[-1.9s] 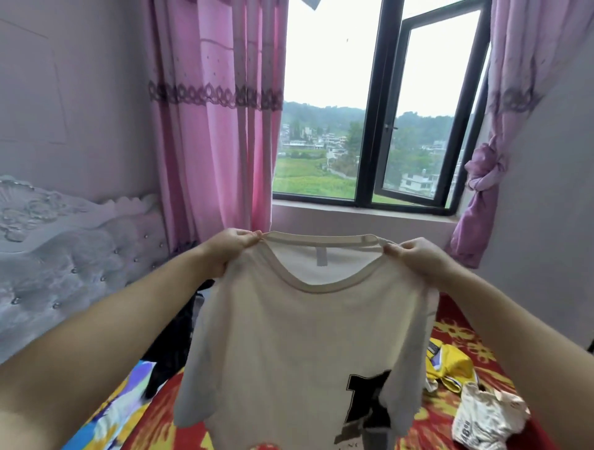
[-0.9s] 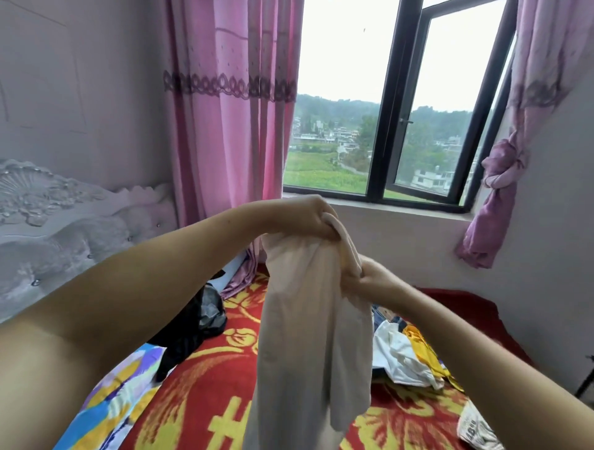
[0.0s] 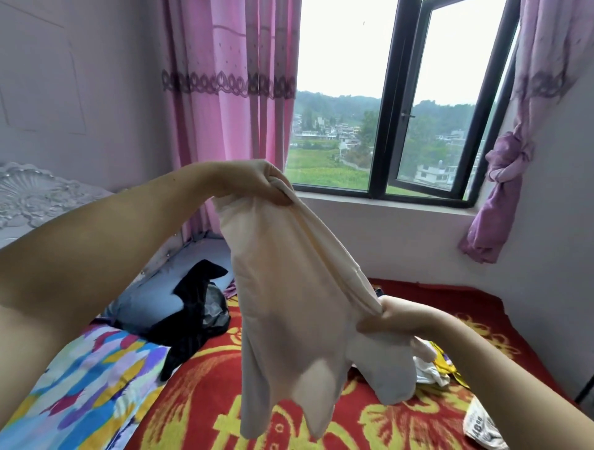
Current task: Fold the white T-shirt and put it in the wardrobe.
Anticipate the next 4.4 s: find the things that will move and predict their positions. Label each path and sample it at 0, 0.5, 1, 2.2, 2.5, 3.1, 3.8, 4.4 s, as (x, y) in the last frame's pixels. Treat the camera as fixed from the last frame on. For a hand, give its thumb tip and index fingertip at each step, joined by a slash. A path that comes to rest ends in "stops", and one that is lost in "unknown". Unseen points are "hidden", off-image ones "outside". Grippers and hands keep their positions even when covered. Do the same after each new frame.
white printed T-shirt: (302, 311) (318, 362) (300, 285) outside outside outside outside outside
left hand: (289, 202)/(294, 205) (253, 278)/(250, 279) (245, 250)/(250, 255) outside outside outside (293, 437)/(287, 422) (298, 436)/(292, 418)
right hand: (358, 328)/(360, 330) (404, 332)/(404, 332) (380, 272)/(378, 269) outside outside (351, 447)/(344, 441) (320, 367)/(319, 370) (338, 368)/(341, 374)

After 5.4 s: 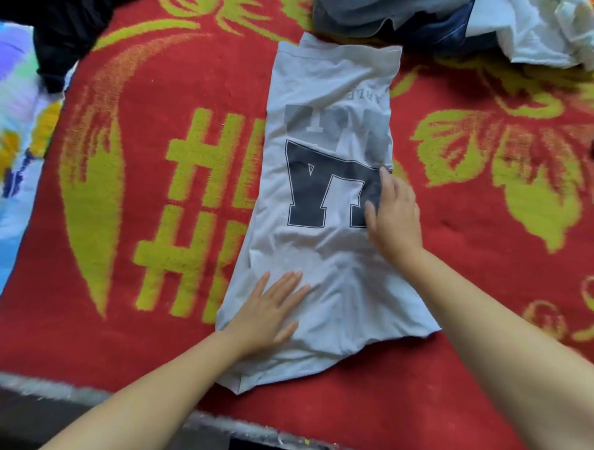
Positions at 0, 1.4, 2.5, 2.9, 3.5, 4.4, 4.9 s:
white printed T-shirt: (325, 213) (314, 261) (315, 254) (315, 250) (317, 243) (313, 282) (313, 249)
left hand: (289, 320)/(299, 291) (370, 286)/(366, 253) (300, 336)/(334, 326) (232, 382)/(272, 393) (251, 310)/(258, 324) (248, 381)/(265, 392) (306, 301)/(305, 251)
right hand: (371, 205)/(386, 170) (420, 326)/(418, 327) (368, 438)/(325, 398) (355, 419)/(335, 402) (384, 326)/(382, 312) (383, 383)/(348, 378) (337, 315)/(326, 261)

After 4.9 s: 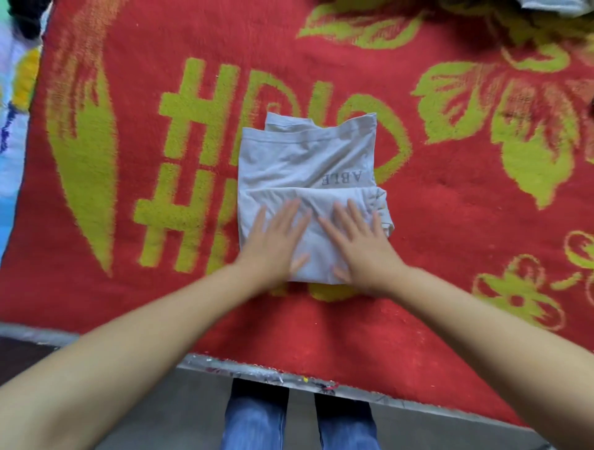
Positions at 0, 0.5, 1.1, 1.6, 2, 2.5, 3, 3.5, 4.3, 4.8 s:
white printed T-shirt: (312, 204) (310, 214) (308, 168) (308, 167) (308, 162) (254, 79) hidden hidden hidden outside
left hand: (305, 253)/(304, 207) (257, 275)/(283, 269) (299, 147)/(296, 115) (269, 188)/(252, 154) (276, 202)/(299, 164) (192, 108)/(236, 50) outside unknown
right hand: (335, 266)/(324, 216) (365, 254)/(331, 253) (316, 145)/(310, 117) (351, 186)/(353, 146) (339, 192)/(317, 162) (335, 109)/(281, 51) outside unknown

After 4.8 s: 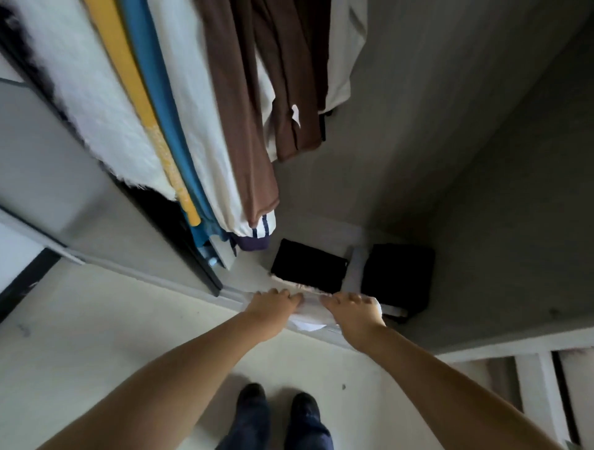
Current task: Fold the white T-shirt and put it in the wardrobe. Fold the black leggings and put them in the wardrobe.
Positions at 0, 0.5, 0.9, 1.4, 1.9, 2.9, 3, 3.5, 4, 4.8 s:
white printed T-shirt: (312, 311) (310, 264) (314, 261) (313, 262) (308, 237) hidden hidden hidden hidden hidden
left hand: (272, 307)/(298, 288) (295, 257)/(309, 248) (295, 266)/(311, 256) (294, 277)/(310, 266) (335, 249)/(338, 246) outside outside unknown
right hand: (348, 319)/(323, 293) (330, 272)/(320, 255) (328, 276)/(320, 259) (320, 287)/(318, 266) (349, 264)/(351, 262) outside unknown

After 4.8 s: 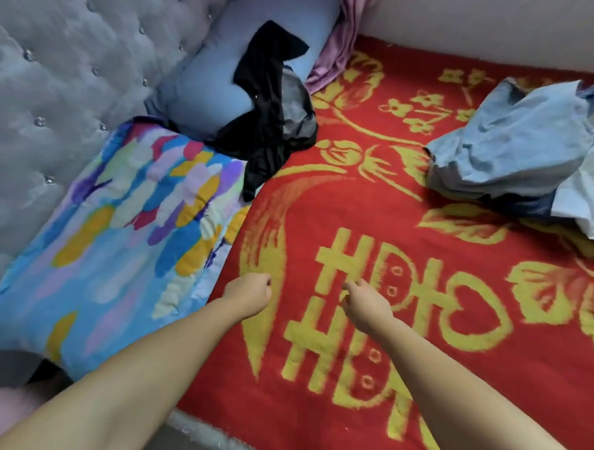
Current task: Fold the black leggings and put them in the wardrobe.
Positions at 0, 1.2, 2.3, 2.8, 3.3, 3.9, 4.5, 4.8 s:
black garment: (269, 111) (269, 147) (508, 247) (581, 195) outside outside outside outside
left hand: (265, 284)/(269, 280) (264, 222)/(264, 222) (566, 228)/(509, 160) unknown
right hand: (348, 293)/(344, 287) (294, 246)/(295, 232) unknown

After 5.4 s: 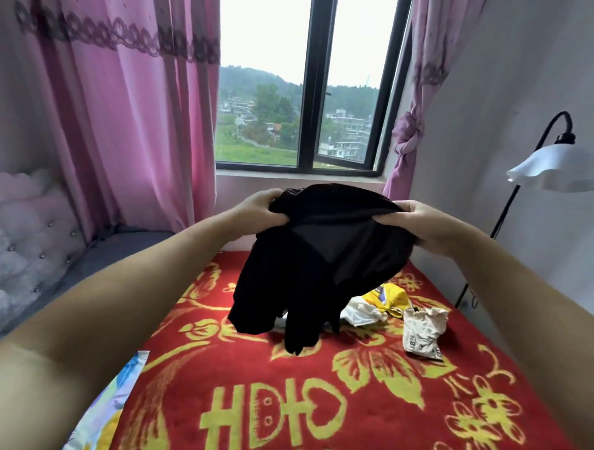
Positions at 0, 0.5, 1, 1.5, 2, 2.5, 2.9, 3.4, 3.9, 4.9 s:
black garment: (316, 260) (357, 305) (412, 314) (425, 325) (427, 303) (398, 314) (388, 309) (389, 279) (393, 288) (371, 321)
left hand: (288, 221)/(295, 208) (324, 290)/(319, 297) (383, 231)/(394, 237) (456, 218)/(445, 240) (418, 195)/(414, 218) (360, 260)/(327, 268) (330, 224)/(326, 227) (322, 187)/(324, 190) (319, 193)/(319, 201) (362, 224)/(366, 180)
right hand: (370, 219)/(360, 218) (381, 193)/(367, 201) (463, 278)/(468, 281) (419, 265)/(416, 266) (421, 221)/(416, 227) (453, 239)/(460, 247) (444, 227)/(435, 222) (449, 196)/(445, 203) (452, 203)/(436, 208) (369, 216)/(353, 209)

